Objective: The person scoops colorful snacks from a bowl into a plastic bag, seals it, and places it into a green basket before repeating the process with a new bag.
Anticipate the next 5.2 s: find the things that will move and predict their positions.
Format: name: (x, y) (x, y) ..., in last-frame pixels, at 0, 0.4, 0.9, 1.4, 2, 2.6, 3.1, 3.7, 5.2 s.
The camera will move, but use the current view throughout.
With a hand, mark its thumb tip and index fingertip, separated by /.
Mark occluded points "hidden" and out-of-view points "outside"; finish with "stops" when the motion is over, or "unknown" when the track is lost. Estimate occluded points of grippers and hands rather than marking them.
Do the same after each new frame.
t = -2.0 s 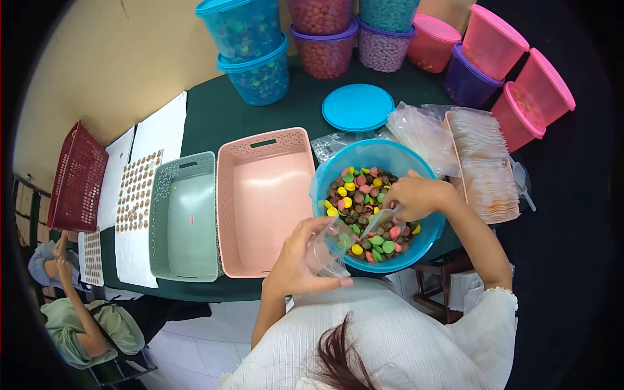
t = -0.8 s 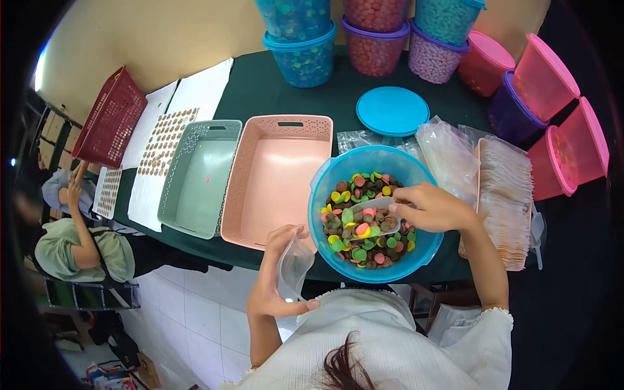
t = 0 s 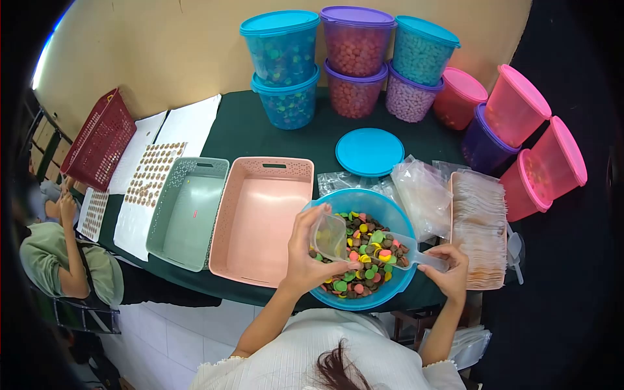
translucent plastic scoop: (409, 253) (414, 249) (428, 214) (412, 219) (374, 219) (368, 222) (364, 226) (354, 256) (424, 187)
clear zip bag: (330, 237) (336, 237) (374, 234) (377, 240) (270, 269) (252, 291) (273, 291) (273, 287) (360, 232)
left hand: (357, 266)/(319, 205) (360, 275)/(329, 209) (390, 268)/(372, 200) (387, 267)/(376, 215) (254, 314)/(241, 216) (235, 320)/(236, 252) (259, 313)/(275, 254) (259, 310)/(278, 251) (384, 273)/(343, 195)
right hand: (419, 270)/(428, 254) (432, 257)/(443, 244) (462, 217)/(474, 199) (430, 225)/(435, 195) (382, 227)/(377, 212) (368, 217)/(368, 216) (362, 214)/(362, 214) (349, 249)/(349, 251) (443, 147)/(425, 152)

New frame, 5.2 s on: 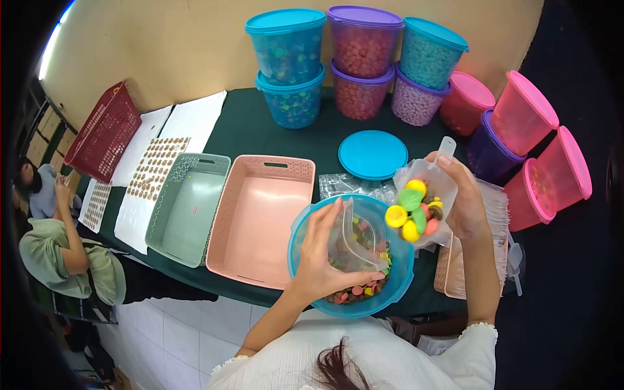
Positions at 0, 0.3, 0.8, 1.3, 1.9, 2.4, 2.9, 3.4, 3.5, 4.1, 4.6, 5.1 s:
translucent plastic scoop: (425, 195) (408, 192) (412, 201) (372, 250) (358, 258) stops
clear zip bag: (355, 240) (368, 242) (365, 250) (318, 265) (327, 304) (221, 359) (116, 379) (103, 371) (101, 365) (85, 262) (95, 217) (136, 194)
left hand: (377, 281)/(339, 202) (383, 277)/(352, 207) (382, 282)/(356, 212) (263, 273)/(294, 199) (315, 281)/(337, 249) (268, 314)/(272, 307) (178, 354)/(170, 350) (149, 354)/(147, 351) (146, 350)/(145, 347) (127, 271)/(134, 266) (124, 230)/(134, 226) (132, 217)/(136, 206)
right hand: (445, 157)/(426, 160) (421, 170)/(419, 163) (426, 178)/(421, 175) (379, 244)/(383, 230) (363, 269)/(343, 246) (297, 316)/(290, 308) (175, 357)/(171, 351) (150, 355)/(147, 352) (148, 348)/(145, 345) (139, 257)/(139, 258) (144, 253)/(150, 239) (167, 206)/(175, 208)

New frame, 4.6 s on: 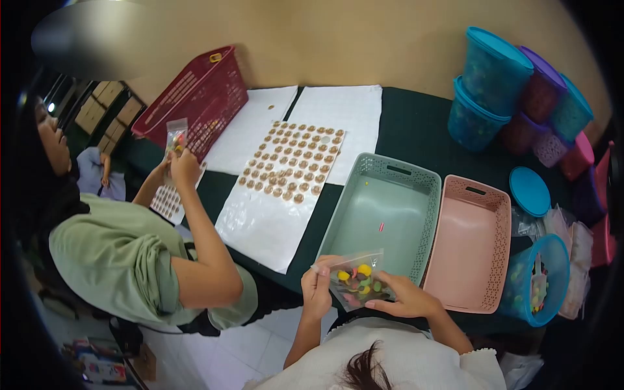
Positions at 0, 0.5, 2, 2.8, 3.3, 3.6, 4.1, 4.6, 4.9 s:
clear zip bag: (358, 280) (361, 213) (204, 145) stops
clear zip bag: hidden hidden hidden hidden (585, 283) (580, 274) (601, 237) (559, 349) (522, 380)
left hand: (326, 268)/(342, 261) (324, 242)/(322, 223) outside (584, 282)/(585, 271) (573, 286)/(574, 278) (572, 293)/(576, 281) (567, 316)/(570, 303) (555, 349)/(552, 346) outside/(506, 387)
right hand: (369, 302)/(367, 277) (375, 227)/(374, 227) outside (541, 373)/(543, 369) unknown

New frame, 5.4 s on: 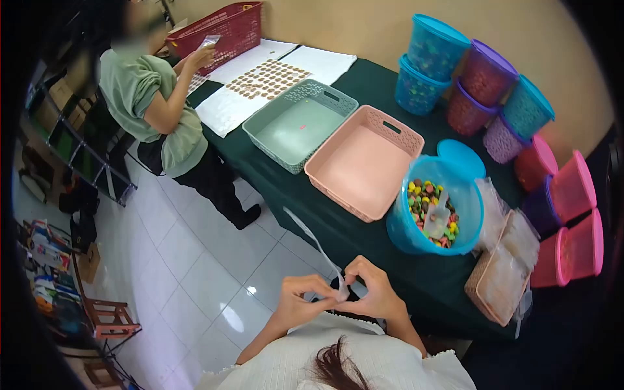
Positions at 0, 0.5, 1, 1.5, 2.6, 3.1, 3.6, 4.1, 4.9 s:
translucent plastic scoop: (438, 217) (438, 217) (438, 217) (438, 217) (438, 217) (437, 216) (449, 194) (427, 176) (431, 220)
clear zip bag: (324, 255) (336, 171) (358, 146) (341, 134) (346, 174) (363, 166) (395, 211) (412, 226) (414, 216)
left hand: (334, 295)/(332, 292) (335, 203)/(326, 186) (319, 131)/(316, 113) (313, 112)/(313, 105) (331, 200)/(370, 162) (357, 197)/(375, 146) (391, 246)/(395, 190) (414, 257)/(410, 201) (420, 242)/(410, 196)
right hand: (333, 302)/(346, 281) (365, 210)/(353, 188) (376, 177)/(374, 169) (350, 163)/(352, 154) (361, 186)/(366, 177) (446, 203)/(444, 198) (464, 195)/(466, 187) (442, 185)/(441, 171) (444, 223)/(437, 218)

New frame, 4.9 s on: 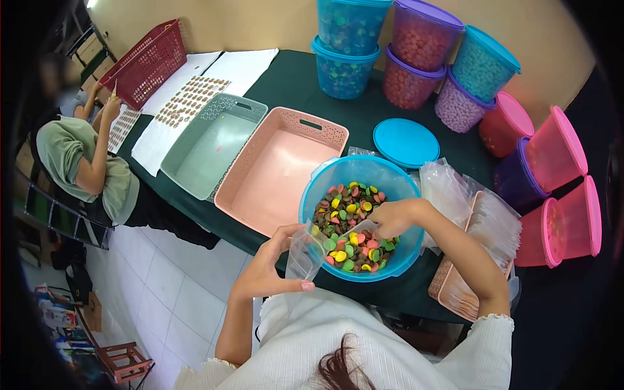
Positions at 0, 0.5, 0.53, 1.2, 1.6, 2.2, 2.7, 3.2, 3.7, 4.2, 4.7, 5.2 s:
translucent plastic scoop: (363, 231) (370, 215) (375, 211) (412, 160) (395, 162) (392, 237) (381, 208) (371, 235) (364, 237) (372, 220) (377, 227) (406, 207)
clear zip bag: (305, 254) (252, 235) (243, 227) (363, 193) (350, 199) (284, 242) (314, 268) (309, 271) (305, 268) (332, 242) (332, 245) (315, 243)
left hand: (311, 289)/(302, 227) (283, 253)/(229, 138) (255, 253)/(213, 144) (380, 221)/(346, 159) (378, 220)/(349, 163) (291, 284)/(250, 183) (317, 300)/(322, 231) (310, 301)/(316, 230) (307, 306)/(308, 229) (358, 265)/(336, 203) (358, 269)/(343, 206) (337, 273)/(315, 210)
right hand: (374, 237)/(369, 228) (394, 202)/(385, 204) (399, 198)/(392, 203) (442, 145)/(440, 152) (379, 196)/(377, 170) (412, 240)/(415, 233) (392, 206)/(394, 200) (389, 224)/(394, 224) (379, 224)/(380, 230) (393, 196)/(407, 201) (399, 209)/(405, 207) (423, 191)/(428, 202)

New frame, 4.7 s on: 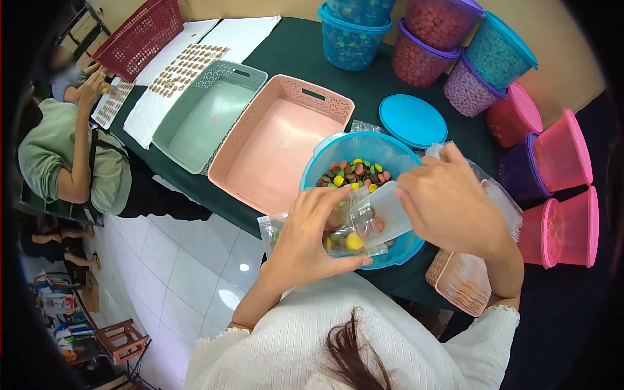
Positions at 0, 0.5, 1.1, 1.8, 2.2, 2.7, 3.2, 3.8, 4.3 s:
translucent plastic scoop: (384, 213) (416, 192) (372, 197) stops
clear zip bag: (333, 228) (316, 224) (324, 240) (210, 237) (166, 238) (176, 224) (186, 172) (212, 126) (212, 126)
left hand: (363, 259)/(351, 190) (341, 264)/(319, 193) (320, 260)/(303, 200) (162, 229)/(169, 219) (126, 228)/(125, 225) (138, 202)/(140, 198) (143, 141)/(154, 139) (191, 103)/(195, 94) (201, 171)/(216, 162)
right hand: (413, 199)/(419, 197) (439, 181)/(442, 192) (348, 236)/(342, 223) (174, 230)/(172, 208) (132, 229)/(127, 222) (146, 200)/(146, 197) (165, 133)/(164, 134) (193, 153)/(201, 145) (208, 252)/(216, 245)

